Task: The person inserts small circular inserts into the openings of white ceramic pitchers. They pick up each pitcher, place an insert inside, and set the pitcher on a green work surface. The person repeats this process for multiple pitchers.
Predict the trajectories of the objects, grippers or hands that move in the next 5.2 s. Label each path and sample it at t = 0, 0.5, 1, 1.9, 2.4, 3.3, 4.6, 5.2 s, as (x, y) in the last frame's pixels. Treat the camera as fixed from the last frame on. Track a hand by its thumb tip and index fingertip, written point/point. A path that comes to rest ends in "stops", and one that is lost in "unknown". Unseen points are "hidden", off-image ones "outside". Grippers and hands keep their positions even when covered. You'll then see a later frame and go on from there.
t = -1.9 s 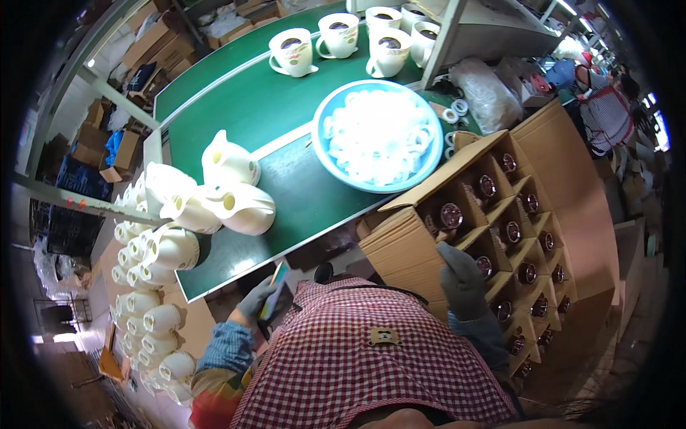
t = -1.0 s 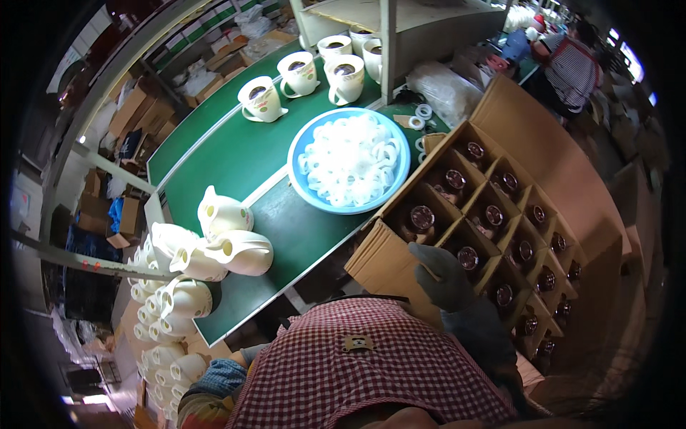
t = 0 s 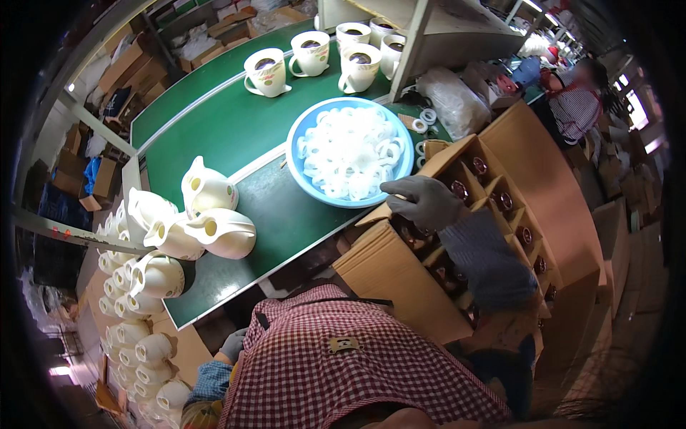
white pitcher with floral print: (226, 233) (226, 233) (226, 233) (226, 233) (226, 233) (226, 233) (226, 233) (256, 208)
shiny pink glass liner: (424, 226) (424, 226) (424, 226) (353, 226) (259, 251) (271, 257) (237, 264) (193, 284)
white silicone ring: hidden hidden (424, 182) (362, 191) (317, 198) (299, 236) (255, 236) (204, 257)
left hand: (250, 333)/(256, 330) (257, 291)/(263, 281) (269, 264)/(277, 245) (384, 269)/(393, 207) (216, 257)/(256, 238) (239, 245)/(278, 235) (220, 279)/(240, 259) (178, 305)/(194, 280)
right hand: (391, 202)/(385, 186) (357, 196)/(348, 194) (425, 182)/(424, 182) (406, 252)/(402, 235) (324, 205)/(316, 192) (304, 259)/(298, 230) (266, 217)/(266, 176) (284, 201)/(285, 171)

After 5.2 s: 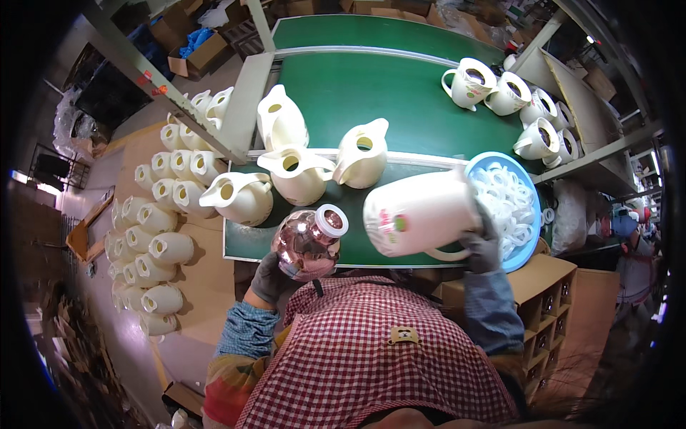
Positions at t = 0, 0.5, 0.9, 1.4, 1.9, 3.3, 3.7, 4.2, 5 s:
white pitcher with floral print: (420, 214) (391, 250) (393, 253) (408, 256) (423, 258) (495, 110) (510, 124) stops
shiny pink glass liner: (308, 245) (365, 252) (413, 257) (423, 260) (439, 264) (499, 109) (516, 119) stops
shiny pink glass liner: (547, 303) (547, 303) (547, 303) (547, 303) (547, 303) (547, 303) (539, 301) (577, 307) (392, 249)
left hand: (271, 254)/(297, 233) (378, 255)/(386, 226) (386, 258)/(398, 230) (398, 262)/(410, 238) (411, 264)/(423, 243) (493, 117)/(501, 115) (505, 165)/(518, 156) (456, 259)/(466, 247) (360, 237)/(386, 237)
right hand: (459, 235)/(465, 204) (427, 296)/(449, 232) (423, 302)/(452, 239) (438, 304)/(469, 246) (453, 311)/(483, 255) (530, 317)/(541, 301) (532, 300)/(541, 293) (567, 314)/(585, 298) (496, 187)/(497, 176)

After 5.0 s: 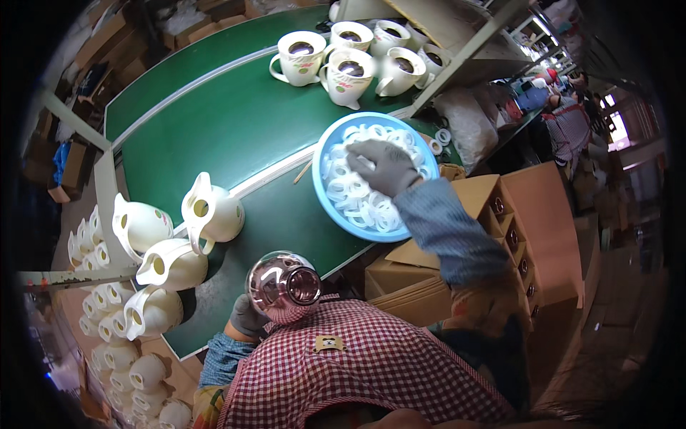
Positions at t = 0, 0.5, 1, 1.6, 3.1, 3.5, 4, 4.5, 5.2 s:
white pitcher with floral print: (213, 212) (213, 212) (213, 212) (213, 212) (233, 281) (248, 295) (251, 284) (257, 217) (260, 70)
shiny pink glass liner: (283, 286) (262, 290) (255, 283) (246, 292) hidden (275, 283) (281, 275) (263, 148) (261, 60)
white silicone ring: hidden hidden (294, 261) (270, 272) hidden hidden hidden hidden hidden
left hand: (246, 297)/(274, 276) (228, 304)/(256, 282) (224, 287)/(258, 261) (224, 285)/(254, 268) (209, 288)/(227, 262) (251, 299)/(260, 263) (255, 291)/(252, 251) (216, 240)/(215, 207) (258, 71)/(268, 58)
right hand: (348, 166)/(347, 150) (350, 166)/(354, 158) (290, 252)/(280, 246) (275, 302)/(252, 250) (310, 295)/(292, 255) (293, 324)/(294, 250) (295, 322)/(297, 249) (327, 264)/(330, 211) (413, 275)/(429, 252)

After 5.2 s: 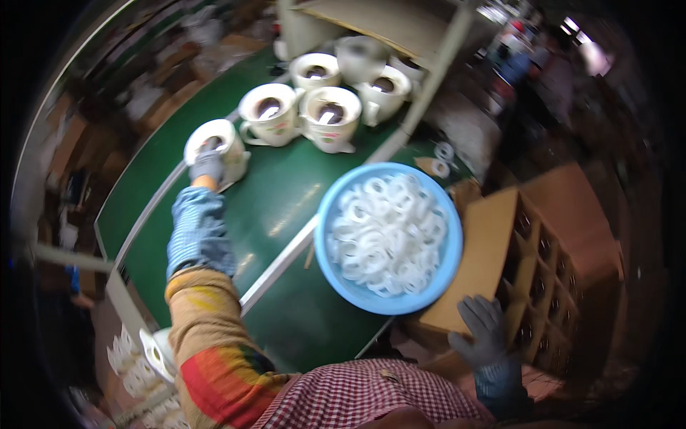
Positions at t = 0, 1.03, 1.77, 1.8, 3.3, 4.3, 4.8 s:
shiny pink glass liner: hidden (508, 206) (313, 391) (315, 390) (282, 388) (274, 415) outside
white silicone ring: hidden hidden hidden hidden (294, 382) (255, 419) (243, 420)
left hand: (215, 156)/(219, 137) (300, 352)/(299, 332) (277, 401)/(312, 346) (272, 400)/(314, 348) (257, 408)/(276, 368) (243, 423)/(260, 394) outside
right hand: (452, 333)/(463, 307) (509, 207)/(512, 189) (351, 402)/(327, 387) (342, 405)/(316, 394) (289, 375)/(280, 361) (272, 425)/(235, 423) (242, 385)/(207, 373)

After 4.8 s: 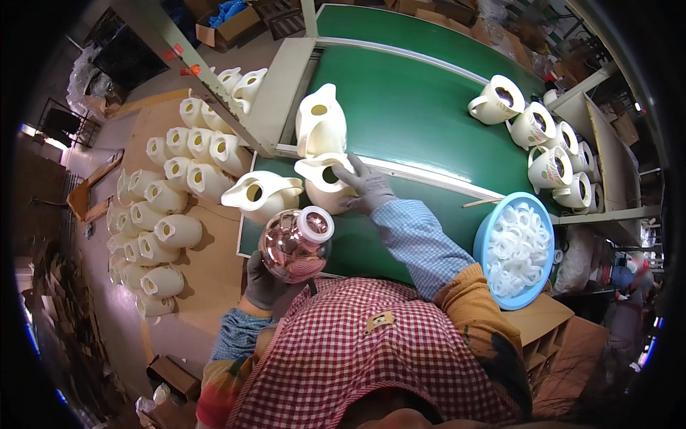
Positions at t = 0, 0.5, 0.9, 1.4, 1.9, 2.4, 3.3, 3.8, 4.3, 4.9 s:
white pitcher with floral print: (329, 182) (447, 212) (407, 243) (417, 245) (418, 248) (421, 247) (427, 242) (426, 232) (495, 142) (525, 156)
shiny pink glass liner: (295, 245) (338, 231) (425, 245) (431, 251) (430, 255) (433, 255) (439, 251) (434, 244) (490, 195) (530, 153)
left hand: (254, 251)/(285, 231) (304, 230)/(332, 214) (398, 251)/(409, 218) (415, 257)/(422, 224) (411, 255)/(420, 227) (409, 254)/(419, 227) (410, 247)/(422, 225) (378, 231)/(386, 215) (466, 150)/(476, 137) (516, 155)/(522, 150)
right hand: (342, 206)/(334, 166) (498, 243)/(503, 203) (435, 289)/(462, 235) (445, 290)/(473, 242) (450, 294)/(472, 250) (458, 296)/(477, 249) (457, 291)/(474, 256) (460, 282)/(481, 256) (484, 280)/(501, 259) (545, 390)/(548, 388)

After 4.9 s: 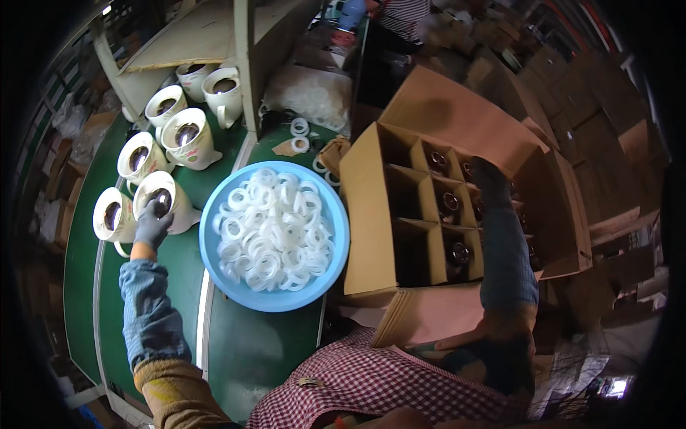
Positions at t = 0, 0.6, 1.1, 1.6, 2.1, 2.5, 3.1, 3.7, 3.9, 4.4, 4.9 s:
white pitcher with floral print: (184, 428) (184, 428) (184, 428) (184, 428) (184, 428) (184, 428) (184, 428) (184, 428) (184, 428) (184, 417) outside
shiny pink glass liner: (450, 203) (456, 202) (282, 360) (262, 395) (253, 399) (247, 419) outside outside outside outside outside
white silicone ring: hidden hidden hidden hidden hidden (217, 350) (261, 423) outside outside outside hidden
left hand: (166, 217)/(161, 203) (224, 332)/(219, 316) (252, 406)/(251, 337) (248, 426)/(245, 387) (244, 428)/(236, 392) outside/(228, 395) outside/(249, 416) outside/(242, 427) outside outside outside/(237, 428)
right hand: (471, 167)/(469, 159) (454, 194)/(457, 178) (318, 369)/(279, 347) (237, 218)/(235, 201) (240, 223)/(235, 216) (211, 346)/(209, 342) (250, 422)/(233, 414) outside outside (193, 414)/(174, 405) (235, 415)/(204, 393)

